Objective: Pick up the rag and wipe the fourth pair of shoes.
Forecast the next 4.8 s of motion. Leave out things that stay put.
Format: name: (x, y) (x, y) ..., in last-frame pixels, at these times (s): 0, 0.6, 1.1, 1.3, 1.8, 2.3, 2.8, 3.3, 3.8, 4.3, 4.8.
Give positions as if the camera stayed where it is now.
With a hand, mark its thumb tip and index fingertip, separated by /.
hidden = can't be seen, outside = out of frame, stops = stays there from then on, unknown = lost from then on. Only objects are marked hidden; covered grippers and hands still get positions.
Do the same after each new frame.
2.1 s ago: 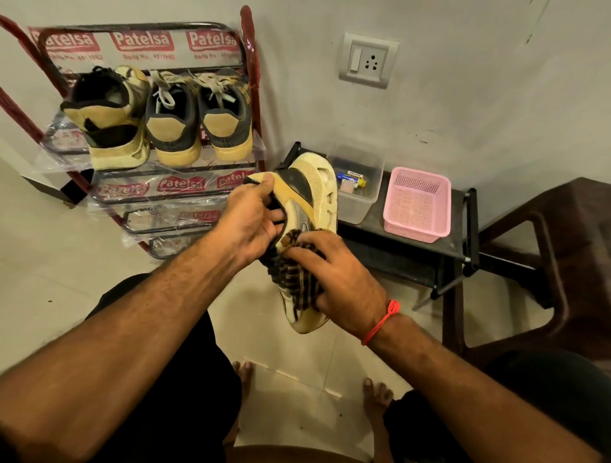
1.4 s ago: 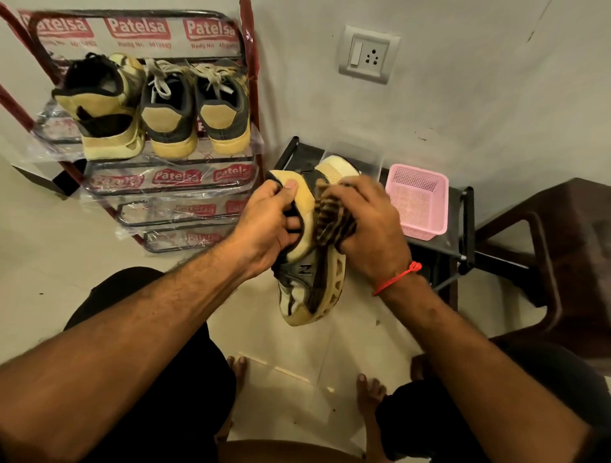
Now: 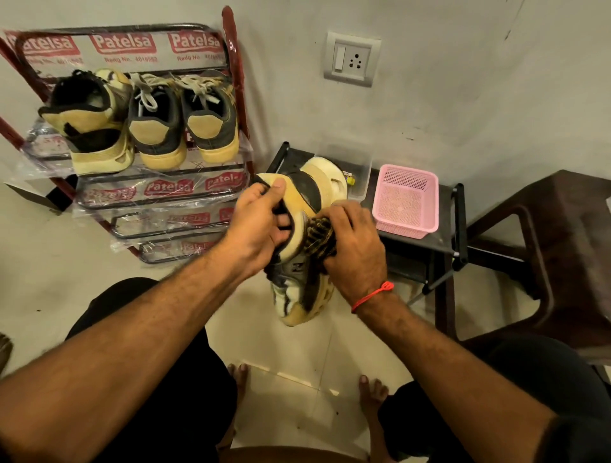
cream, yellow and grey sneaker with black laces: (301, 243) (275, 215) (308, 246) (304, 246) (290, 268) (292, 264) (308, 238) (313, 255) (289, 259) (279, 246) (259, 238)
brown and black checked rag: (319, 239) (297, 254) (378, 197) (373, 195) (299, 227) (293, 231) (295, 220) (378, 172) (301, 240) (324, 230) (338, 222)
left hand: (280, 184)/(289, 186) (246, 182)/(266, 181) (290, 201)/(301, 209) (288, 194)/(304, 210) (287, 194)/(301, 208) (275, 191)/(294, 202) (279, 181)/(306, 193) (308, 200)/(319, 213) (270, 185)/(290, 193) (274, 185)/(284, 201) (238, 201)/(245, 205)
right hand: (322, 240)/(321, 218) (300, 246)/(304, 223) (391, 193)/(384, 168) (371, 169)/(371, 158) (308, 240)/(296, 198) (293, 254)/(287, 212) (290, 224)/(293, 202) (392, 186)/(383, 151) (296, 264)/(288, 239) (320, 220)/(317, 198) (340, 205)/(337, 185)

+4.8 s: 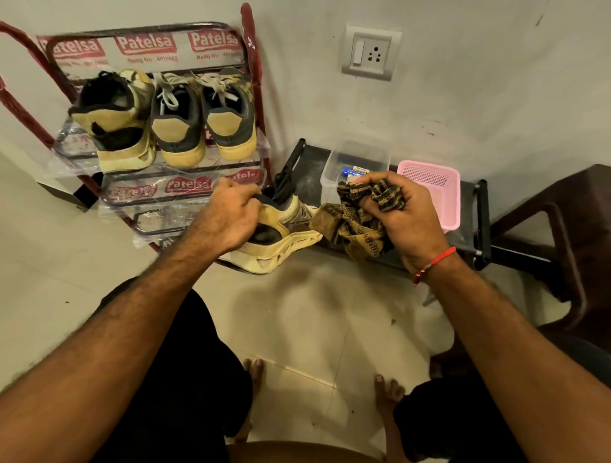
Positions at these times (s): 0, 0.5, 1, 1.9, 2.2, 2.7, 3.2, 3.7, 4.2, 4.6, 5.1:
cream, yellow and grey sneaker with black laces: (277, 234) (330, 230) (332, 220) (304, 207) (292, 191) (320, 217) (291, 229) (293, 241) (298, 252) (310, 257) (315, 233)
brown and black checked rag: (358, 218) (290, 247) (288, 269) (388, 207) (294, 271) (285, 285) (352, 229) (319, 243) (339, 246) (351, 254) (367, 238)
left hand: (257, 197)/(264, 201) (283, 200)/(289, 197) (285, 192)/(296, 182) (256, 178)/(265, 175) (238, 167)/(247, 160) (288, 180)/(299, 187) (281, 169)/(287, 187) (283, 189)/(289, 210) (286, 196)/(290, 215) (304, 218)/(300, 234) (315, 228)/(316, 207)
right hand: (360, 201)/(357, 180) (280, 261)/(279, 215) (293, 260)/(282, 237) (386, 214)/(380, 189) (289, 262)/(284, 237) (275, 276)/(264, 258) (316, 240)/(316, 192) (300, 249)/(310, 206) (322, 258)/(332, 193) (335, 265)/(333, 213) (350, 247)/(346, 198)

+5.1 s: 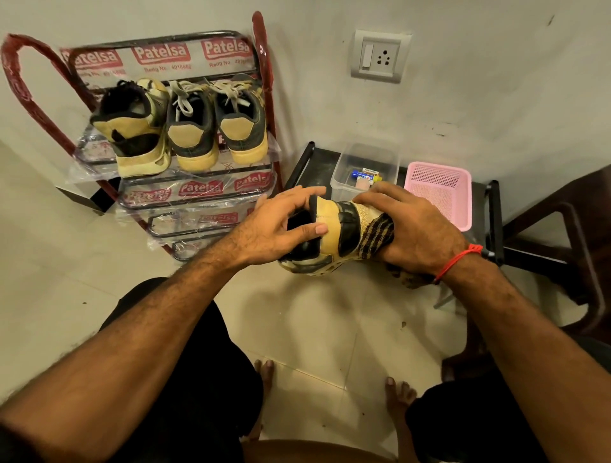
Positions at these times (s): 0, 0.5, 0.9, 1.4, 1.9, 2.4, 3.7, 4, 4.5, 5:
cream, yellow and grey sneaker with black laces: (327, 235) (327, 239) (326, 268) (337, 269) (305, 212) (325, 255) (321, 249) (331, 225) (331, 244) (332, 208)
brown and black checked rag: (378, 239) (391, 230) (339, 211) (369, 192) (300, 286) (352, 272) (347, 226) (362, 208) (337, 230) (421, 193)
left hand: (327, 230)/(327, 209) (333, 210)/(328, 201) (313, 174)/(307, 188) (334, 191)/(329, 198) (252, 161)/(260, 179) (307, 182)/(304, 195) (324, 202)/(305, 230) (324, 192)/(306, 220) (316, 187)/(329, 206) (293, 158)/(300, 190)
right hand: (361, 248)/(357, 200) (371, 235)/(367, 189) (332, 228)/(332, 200) (387, 187)/(375, 162) (305, 281)/(293, 246) (341, 255)/(319, 237) (330, 234)/(342, 198) (364, 218)/(360, 185) (347, 227)/(351, 189) (424, 182)/(432, 164)

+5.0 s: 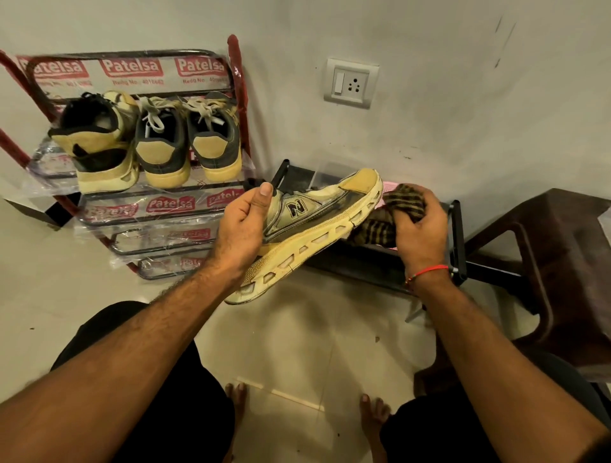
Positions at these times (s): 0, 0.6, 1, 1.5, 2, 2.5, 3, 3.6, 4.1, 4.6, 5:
cream, yellow and grey sneaker with black laces: (305, 229) (299, 249) (295, 240) (292, 243) (293, 259) (290, 297) (289, 282) (300, 284) (295, 295) (315, 248) (299, 234)
brown and black checked rag: (390, 215) (340, 238) (338, 241) (329, 255) (349, 231) (324, 259) (324, 266) (369, 229) (333, 279) (344, 257) (335, 257)
left hand: (267, 181)/(274, 211) (303, 221)/(284, 241) (285, 211)/(285, 225) (281, 211)/(276, 228) (305, 228)/(287, 244) (299, 232)/(287, 257) (284, 220)/(276, 245) (301, 230)/(289, 257) (321, 252)/(307, 261) (280, 226)/(270, 218) (266, 236)/(272, 232)
right hand: (392, 205)/(399, 188) (344, 251)/(332, 209) (340, 242)/(339, 216) (329, 253)/(326, 225) (352, 242)/(340, 209) (320, 271)/(312, 233) (312, 275)/(304, 248) (369, 236)/(359, 206) (311, 271)/(305, 242) (339, 247)/(333, 237) (330, 257)/(315, 227)

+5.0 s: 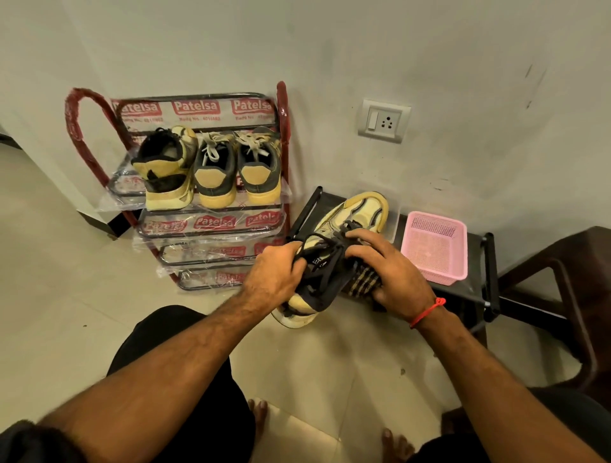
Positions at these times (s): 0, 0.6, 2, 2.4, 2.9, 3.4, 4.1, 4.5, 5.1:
cream, yellow and grey sneaker with black laces: (329, 256) (331, 246) (355, 266) (355, 275) (353, 272) (347, 272) (350, 269) (366, 268) (357, 275)
brown and black checked rag: (363, 280) (336, 227) (422, 224) (390, 256) (426, 258) (414, 254) (366, 269) (352, 271) (425, 250)
left hand: (300, 255)/(305, 252) (303, 240)/(302, 217) (318, 254)/(326, 235) (322, 258)/(330, 241) (311, 245)/(322, 237) (303, 242)/(308, 258) (321, 249)/(330, 239) (335, 259)/(338, 241) (322, 254)/(329, 242)
right hand: (357, 279)/(345, 250) (313, 246)/(324, 199) (434, 239)/(429, 200) (396, 265)/(383, 229) (419, 278)/(416, 235) (405, 264)/(408, 230) (377, 268)/(374, 238) (363, 265)/(360, 238) (433, 260)/(432, 231)

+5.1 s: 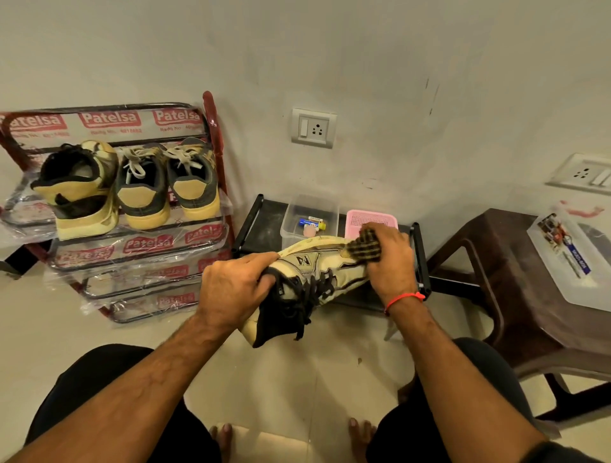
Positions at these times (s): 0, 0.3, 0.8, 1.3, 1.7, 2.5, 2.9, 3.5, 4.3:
cream, yellow and grey sneaker with black laces: (305, 280) (295, 271) (289, 265) (279, 267) (284, 274) (283, 260) (288, 282) (215, 254) outside
brown and black checked rag: (364, 246) (331, 259) (336, 261) (294, 276) (333, 255) (280, 296) (332, 252) (290, 232) (192, 243)
left hand: (270, 264)/(275, 252) (249, 253)/(256, 239) (240, 246)/(251, 252) (239, 249)/(246, 266) (244, 256)/(248, 268) (248, 264)/(249, 270) (253, 269)/(258, 277) (166, 259)/(173, 263) outside
right hand: (371, 255)/(367, 229) (326, 264)/(324, 242) (324, 268)/(323, 249) (286, 275)/(286, 259) (327, 257)/(326, 236) (267, 296)/(268, 270) (327, 257)/(328, 237) (290, 223)/(302, 205) (195, 235)/(199, 216)

